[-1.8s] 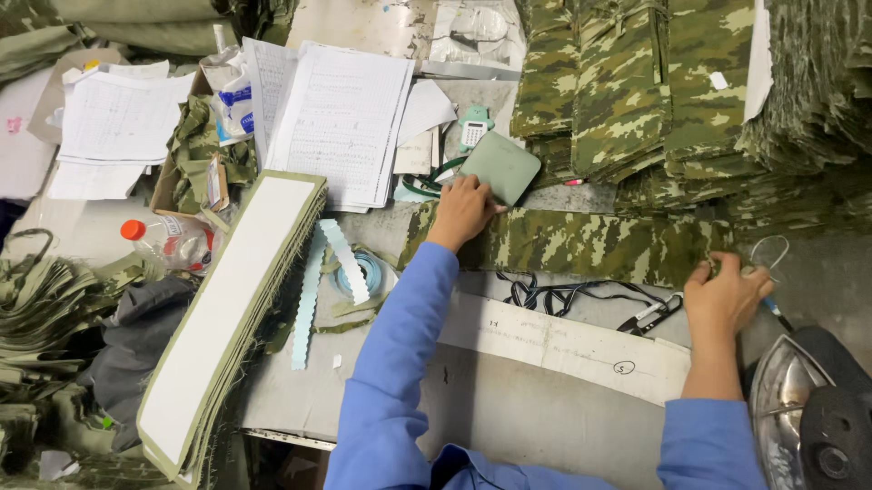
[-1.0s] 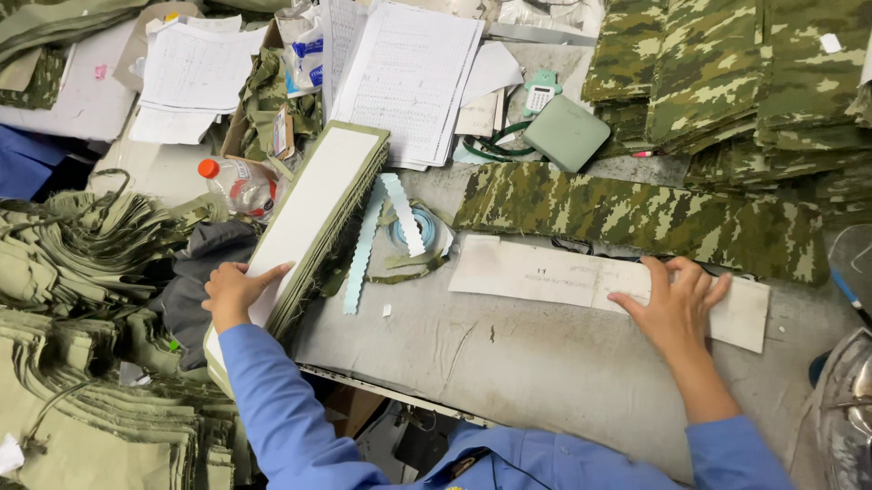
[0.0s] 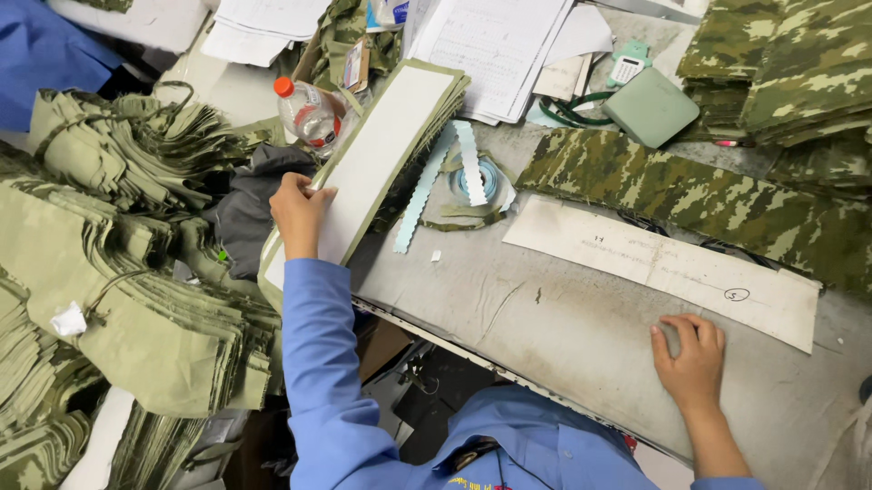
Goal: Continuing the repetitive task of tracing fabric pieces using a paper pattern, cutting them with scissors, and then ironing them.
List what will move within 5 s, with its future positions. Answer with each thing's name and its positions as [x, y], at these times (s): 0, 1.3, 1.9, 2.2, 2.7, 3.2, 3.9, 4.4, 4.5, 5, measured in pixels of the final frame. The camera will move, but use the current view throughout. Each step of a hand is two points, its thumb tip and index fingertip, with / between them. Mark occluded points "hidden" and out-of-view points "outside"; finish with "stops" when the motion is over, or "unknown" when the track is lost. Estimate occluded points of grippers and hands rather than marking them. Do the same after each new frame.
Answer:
white paper pattern: [657, 264] [657, 264] [664, 269] [647, 337] [626, 352] [621, 350] [628, 354] [613, 347] [611, 345] [602, 334]
thread snips on a lanyard: [765, 301] [765, 301] [765, 301] [765, 301] [765, 301] [765, 301] [765, 301] [568, 260] [558, 252] [545, 255]
camouflage fabric piece with white interfacing: [365, 170] [640, 365] [639, 358] [639, 358] [639, 358] [639, 358] [639, 358] [616, 351] [614, 349] [608, 341]
left hand: [331, 199]/[311, 194] [558, 314]/[539, 299] [528, 226]/[522, 221] [507, 276]/[501, 278] [491, 297]/[485, 295] [485, 296]/[482, 294] [496, 298]/[495, 296] [494, 293]/[494, 291] stops
right hand: [658, 337]/[664, 327] [747, 401]/[752, 397] [809, 338]/[820, 314] [797, 430]/[803, 409] [764, 437]/[767, 423] [758, 437]/[761, 418] [793, 318]/[766, 300] [556, 275]/[577, 260] [545, 268]/[564, 251] [535, 278]/[551, 253]

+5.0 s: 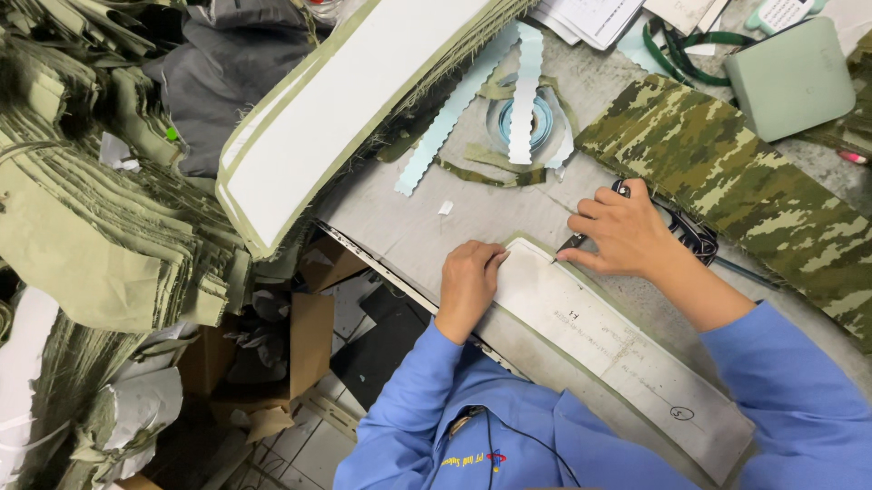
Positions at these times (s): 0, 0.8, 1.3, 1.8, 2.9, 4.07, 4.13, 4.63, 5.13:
white paper pattern: [614, 353] [633, 366] [611, 346] [622, 347] [592, 321] [560, 321] [558, 324] [622, 358] [645, 386]
thread snips on a lanyard: [579, 238] [763, 378] [759, 390] [765, 390] [850, 375] stops
steam iron: outside outside outside outside [733, 448] [614, 310] [613, 312] [695, 439] [787, 479]
camouflage fabric piece with white interfacing: [614, 354] [617, 361] [584, 337] [592, 338] [574, 314] [553, 322] [552, 325] [620, 360] [636, 383]
left hand: [503, 262]/[505, 259] [581, 316]/[586, 290] [704, 381]/[700, 389] [708, 392]/[706, 395] [642, 363]/[654, 355] [538, 280]/[528, 262] [539, 283]/[534, 258] [544, 295]/[541, 272] [522, 306]/[516, 303]
right hand: [558, 261]/[586, 237] [736, 397]/[763, 374] [724, 405]/[748, 381] [727, 402]/[755, 380] [732, 462]/[754, 429] [594, 318]/[602, 283] [593, 320]/[600, 286] [713, 464]/[739, 422] unknown

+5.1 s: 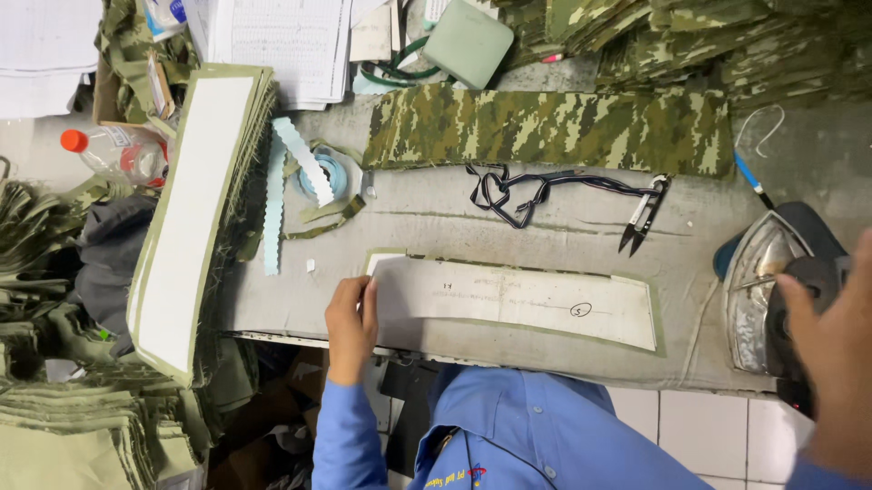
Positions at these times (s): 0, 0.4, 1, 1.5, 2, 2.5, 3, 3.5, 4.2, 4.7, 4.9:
white paper pattern: [505, 297] [505, 238] [513, 208] [513, 208] [513, 208] [513, 208] [513, 208] [513, 208] [519, 210] [515, 297] [511, 295]
steam iron: [689, 304] [771, 293] stops
camouflage fabric piece with white interfacing: [505, 301] [505, 301] [485, 269] [594, 155] [547, 122] stops
camouflage fabric piece with white interfacing: [191, 220] [191, 220] [191, 220] [191, 220] [191, 220] [184, 200] [181, 206] [408, 412] [515, 299] stops
left hand: [374, 293]/[376, 295] [345, 296]/[331, 274] [426, 266]/[434, 258] [442, 131]/[445, 131] [237, 157]/[204, 166] [183, 233]/[160, 255] [188, 242]/[150, 249] [409, 432]/[409, 393] [382, 199]/[378, 192] [376, 290]/[370, 288] [371, 289]/[367, 287]

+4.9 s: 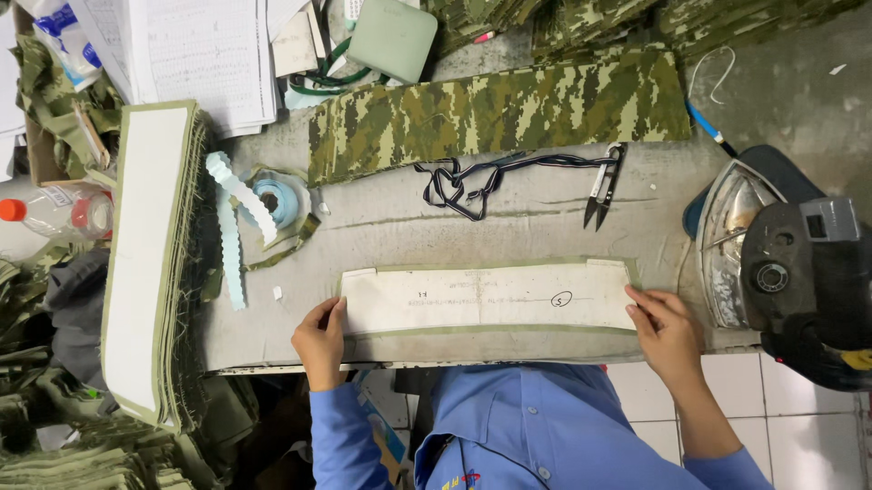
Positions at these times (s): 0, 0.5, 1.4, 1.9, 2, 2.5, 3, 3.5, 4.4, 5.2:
white paper pattern: [481, 297] [484, 298] [448, 304] [436, 307] [434, 306] [448, 304] [453, 303] [468, 299] [472, 296] [451, 302]
thread snips on a lanyard: [604, 186] [604, 186] [398, 239] [324, 260] [323, 259] [367, 249] [565, 239] [571, 239] [601, 205] [601, 205]
steam iron: [767, 259] [767, 259] [767, 259] [767, 259] [767, 259] [767, 259] [767, 259] [767, 259] [769, 264] [554, 285]
camouflage fabric piece with white interfacing: [481, 301] [481, 301] [461, 304] [452, 307] [451, 306] [454, 305] [457, 305] [469, 301] [472, 297] [447, 305]
left hand: [343, 311]/[338, 310] [344, 306]/[343, 305] [342, 307]/[346, 302] [339, 307]/[341, 302] [339, 306]/[340, 301] [340, 309]/[341, 304] [509, 287]/[504, 270] [556, 273]/[560, 272] [558, 286]/[568, 275] [428, 297]/[440, 282]
right hand: [629, 318]/[631, 301] [646, 248]/[611, 226] [452, 224]/[446, 221] [373, 273]/[382, 243] [373, 273]/[379, 244] [416, 265]/[421, 230] [577, 267]/[583, 232] [578, 270]/[582, 238] [801, 238]/[824, 214] [514, 313]/[523, 271]

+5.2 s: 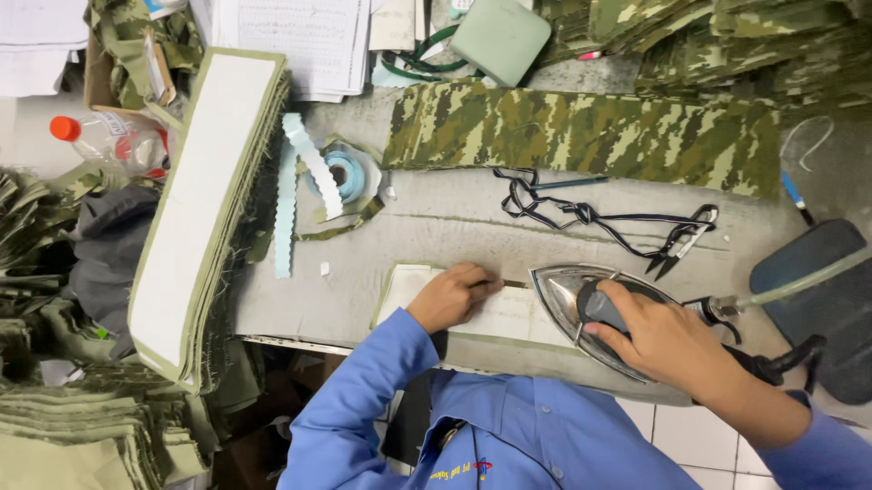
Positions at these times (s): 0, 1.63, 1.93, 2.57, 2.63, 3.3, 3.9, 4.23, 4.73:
white paper pattern: [511, 312] [537, 314] [541, 320] [544, 222] stops
steam iron: [620, 316] [815, 358] [832, 330] [806, 315] stops
camouflage fabric piece with white interfacing: [511, 314] [541, 322] [541, 322] [542, 310] [543, 310] [637, 257] [591, 131] stops
left hand: [491, 302]/[507, 291] [405, 303]/[392, 291] [407, 320]/[406, 312] [391, 302]/[369, 297] [390, 303]/[376, 301] [483, 258]/[497, 240] [454, 23]/[432, 4] [256, 66]/[237, 46] [109, 110]/[106, 113]
right hand: [593, 338]/[605, 298] [843, 325]/[858, 319] [781, 318]/[840, 273] [500, 307]/[496, 282] [470, 350]/[460, 304] unknown

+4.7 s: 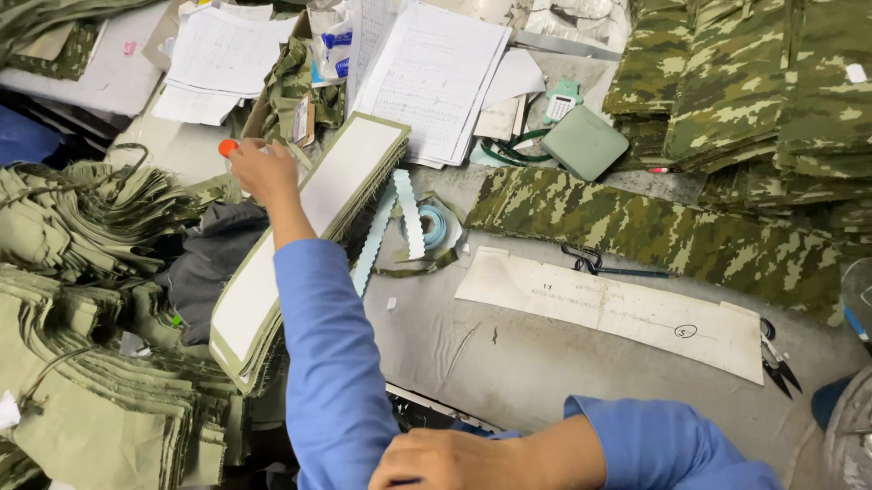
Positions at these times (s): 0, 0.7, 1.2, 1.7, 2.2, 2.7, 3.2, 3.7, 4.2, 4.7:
white paper pattern: [604, 306] [604, 306] [604, 306] [604, 306] [612, 316] [602, 385] [598, 387] [597, 390] [577, 393] [591, 385]
thread snips on a lanyard: [775, 362] [775, 362] [775, 362] [775, 362] [775, 362] [775, 362] [775, 362] [720, 359] [701, 324] [715, 321]
camouflage fabric piece with white interfacing: [311, 218] [308, 224] [507, 462] [587, 412] [592, 388] stops
left hand: [274, 147]/[271, 148] [307, 232]/[273, 233] [530, 474]/[518, 451] [506, 361]/[492, 358] [475, 287]/[468, 282] [462, 340]/[459, 344] [458, 347]/[455, 346] [458, 351]/[457, 348] [461, 348]/[459, 346] [458, 344]/[457, 343]
right hand: outside [602, 371]/[601, 372] [582, 472]/[582, 399] [698, 422]/[697, 427] [741, 374]/[764, 359] [752, 465]/[755, 444] [746, 462]/[744, 445] [740, 375]/[710, 356] [736, 390]/[749, 358] [712, 462]/[729, 446]

